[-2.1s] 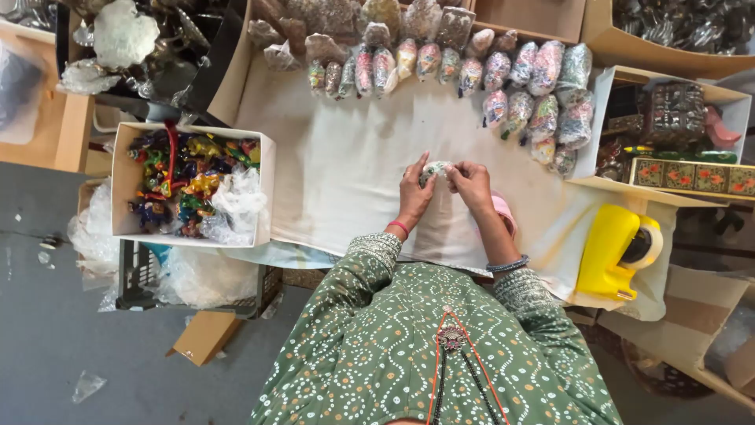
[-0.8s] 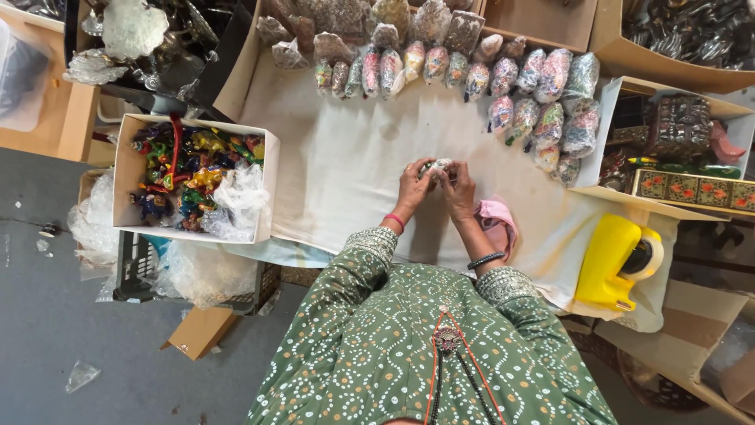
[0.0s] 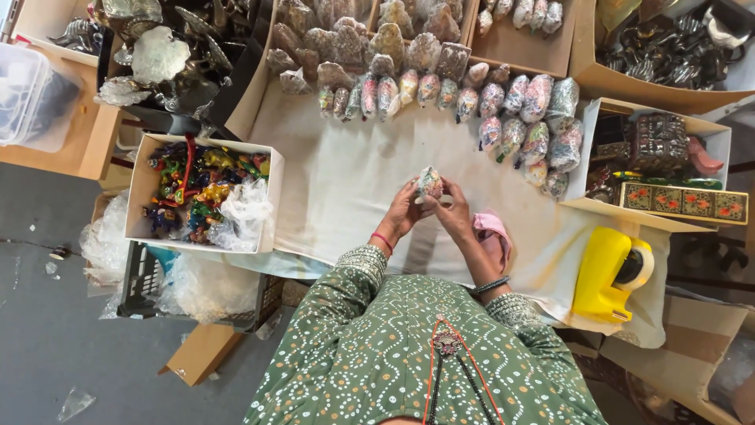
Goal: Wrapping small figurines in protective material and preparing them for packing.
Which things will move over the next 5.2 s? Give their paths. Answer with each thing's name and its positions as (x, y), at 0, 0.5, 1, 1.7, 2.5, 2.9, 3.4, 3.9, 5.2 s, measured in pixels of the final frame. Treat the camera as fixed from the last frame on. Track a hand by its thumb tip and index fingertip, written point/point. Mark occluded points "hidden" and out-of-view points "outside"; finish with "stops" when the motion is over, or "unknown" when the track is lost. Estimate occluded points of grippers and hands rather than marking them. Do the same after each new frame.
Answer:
plastic-wrapped colorful figurine: (429, 184) (435, 191) (424, 182) (437, 182) (460, 167) (518, 43) (505, 32) (502, 32) (496, 20)
pink cloth: (493, 236) (493, 236) (493, 236) (493, 236) (493, 236) (493, 236) (493, 236) (493, 236) (442, 254)
left hand: (414, 182)/(421, 174) (410, 183)/(416, 176) (417, 181)/(419, 177) (423, 187)/(422, 184) (415, 177)/(403, 169) (408, 184)/(390, 164) (409, 186)/(393, 164) (408, 187)/(392, 165) (393, 216)/(389, 212)
right hand: (426, 197)/(440, 178) (431, 201)/(440, 183) (448, 197)/(465, 178) (424, 196)/(444, 176) (449, 184)/(469, 159) (509, 64)/(528, 35) (508, 49)/(519, 34) (497, 51)/(516, 44) (455, 266)/(455, 244)

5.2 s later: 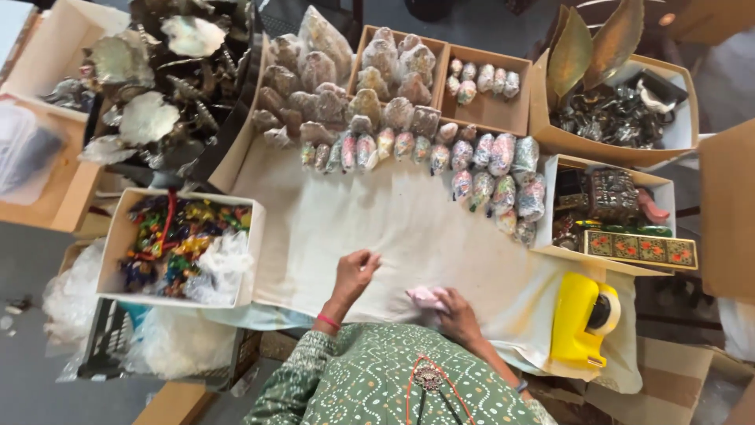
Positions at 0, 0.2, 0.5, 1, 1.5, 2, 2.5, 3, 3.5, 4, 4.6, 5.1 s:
pink cloth: (427, 299) (442, 233) (372, 241) (434, 193) (359, 296) (460, 241) (457, 242) (457, 243) (457, 245) (457, 246) (456, 249) (450, 254)
yellow and blue painted elephant figurine: (189, 247) (189, 247) (189, 247) (189, 247) (189, 247) (189, 247) (189, 247) (189, 247) (198, 237) (191, 240) (169, 240) (349, 227)
bunch of clear plastic wrap: (222, 267) (222, 267) (222, 267) (222, 267) (222, 267) (237, 253) (230, 261) (220, 278) stops
left hand: (379, 264)/(375, 260) (428, 398)/(446, 344) outside outside outside (253, 255)/(236, 233) (242, 248)/(243, 248) (202, 244)/(189, 237) (204, 239)/(187, 241) (197, 238)/(182, 235) (173, 245)/(169, 242) (351, 235)/(350, 233)
right hand: (440, 310)/(439, 288) (445, 246)/(453, 229) (379, 246)/(374, 240) (435, 203)/(444, 189) (376, 304)/(370, 286) (458, 254)/(471, 246) (455, 254)/(468, 246) (456, 257)/(467, 251) (456, 258)/(467, 249) (456, 258)/(466, 248) (452, 257)/(466, 248) (452, 259)/(459, 251)

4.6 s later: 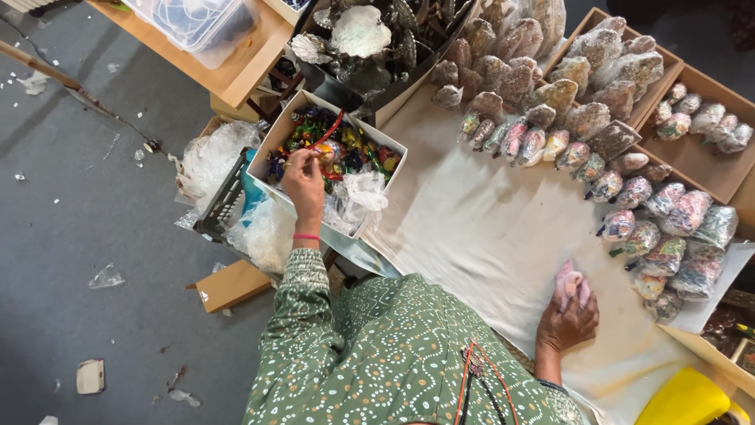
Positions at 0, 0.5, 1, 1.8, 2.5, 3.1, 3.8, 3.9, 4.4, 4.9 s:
pink cloth: (571, 284) (558, 286) (552, 286) (492, 238) (494, 235) (519, 267) (499, 234) (502, 234) (496, 247) (511, 265)
yellow and blue painted elephant figurine: (327, 153) (486, 213) (509, 247) (500, 249) (497, 250) (507, 243) (496, 249) (493, 251) (496, 244) (505, 252)
left hand: (319, 159)/(318, 155) (472, 221)/(472, 219) (485, 260)/(490, 247) (490, 258)/(488, 240) (488, 257)/(483, 244) (491, 253)/(487, 235) (483, 255)/(484, 240) (479, 254)/(479, 240) (480, 253)/(483, 236) (501, 245)/(495, 236)
right hand: (558, 290)/(577, 288) (555, 291)/(566, 287) (550, 297)/(558, 288) (503, 224)/(506, 226) (506, 227)/(509, 229) (530, 260)/(529, 266) (501, 235)/(501, 229) (501, 248)/(504, 235) (501, 225)/(502, 225) (489, 264)/(521, 255)

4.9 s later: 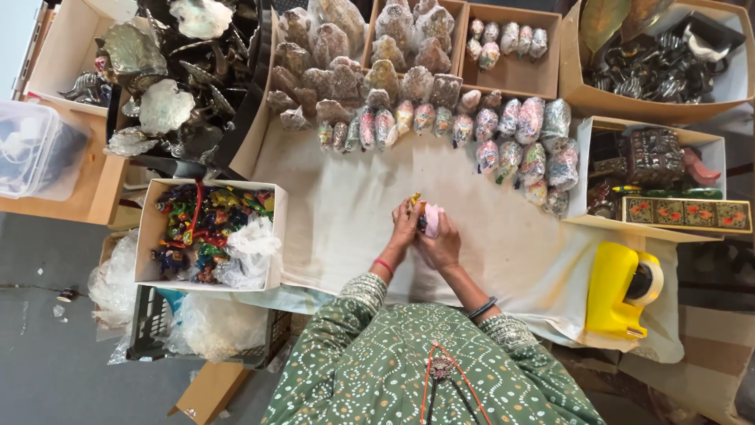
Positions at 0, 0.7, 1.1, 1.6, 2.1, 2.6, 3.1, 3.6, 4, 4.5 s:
pink cloth: (432, 221) (431, 225) (436, 228) (451, 235) (444, 197) (445, 205) (466, 211) (480, 187) (455, 193) (447, 199)
yellow and blue painted elephant figurine: (418, 213) (425, 214) (422, 218) (424, 211) (431, 221) (440, 223) (450, 225) (444, 205) stops
left hand: (422, 206)/(415, 201) (424, 202)/(432, 197) (413, 203)/(425, 206) (410, 198)/(431, 199) (421, 207)/(439, 200) (411, 205)/(438, 198) (428, 204)/(439, 200) (432, 203)/(431, 186) (435, 207)/(437, 188) (429, 204)/(429, 184)
right hand: (414, 229)/(436, 207) (434, 201)/(431, 199) (430, 233)/(436, 223) (446, 244)/(450, 225) (442, 204)/(456, 186) (430, 222)/(454, 201) (470, 219)/(458, 212) (474, 196)/(483, 187) (441, 211)/(453, 194) (434, 215)/(449, 197)

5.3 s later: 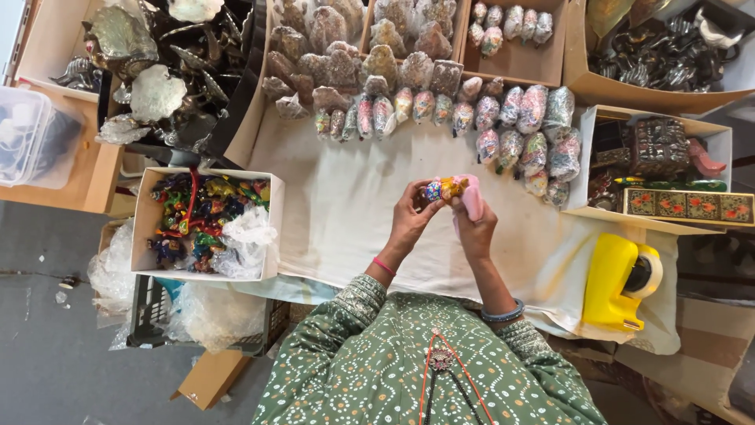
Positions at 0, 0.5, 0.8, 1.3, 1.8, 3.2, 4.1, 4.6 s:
pink cloth: (471, 197) (448, 190) (431, 192) (457, 194) (449, 213) (474, 215) (434, 199) (424, 194)
yellow and blue painted elephant figurine: (440, 190) (433, 214) (419, 208) (435, 198) (429, 193) (427, 207) (423, 211) (421, 216)
left hand: (443, 201)/(436, 182) (448, 215)/(434, 183) (441, 210)/(424, 179) (438, 207)/(431, 187) (439, 203)/(425, 183) (445, 218)/(411, 196) (439, 225)/(418, 192) (439, 224)/(421, 202)
right hand: (455, 200)/(458, 197) (440, 198)/(451, 185) (425, 206)/(437, 185) (461, 199)/(458, 194) (441, 219)/(447, 212) (472, 216)/(476, 208) (434, 207)/(436, 199) (419, 183)/(426, 180)

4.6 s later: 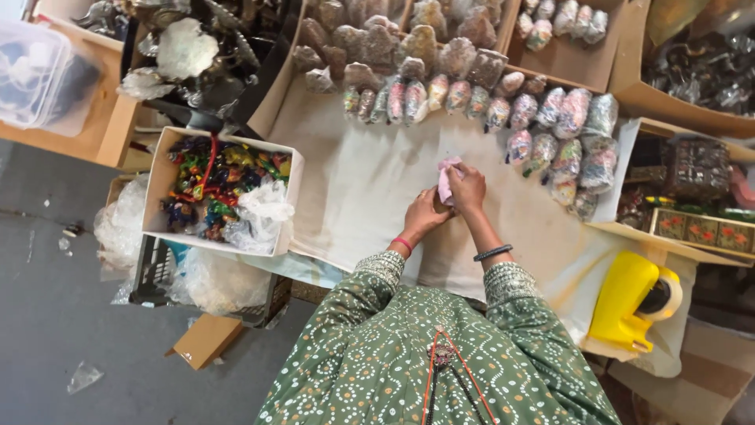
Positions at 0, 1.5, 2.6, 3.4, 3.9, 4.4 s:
pink cloth: (447, 179) (455, 185) (453, 191) (452, 205) (491, 209) (460, 204)
left hand: (459, 213)/(442, 187) (455, 210)/(438, 188) (439, 183)/(450, 182) (447, 180)/(449, 181) (429, 168)/(438, 175) (439, 178)/(450, 176)
right hand: (444, 167)/(451, 166) (454, 173)/(462, 176) (442, 208)/(449, 187) (438, 214)/(444, 208) (500, 204)/(497, 204) (447, 223)/(455, 193)

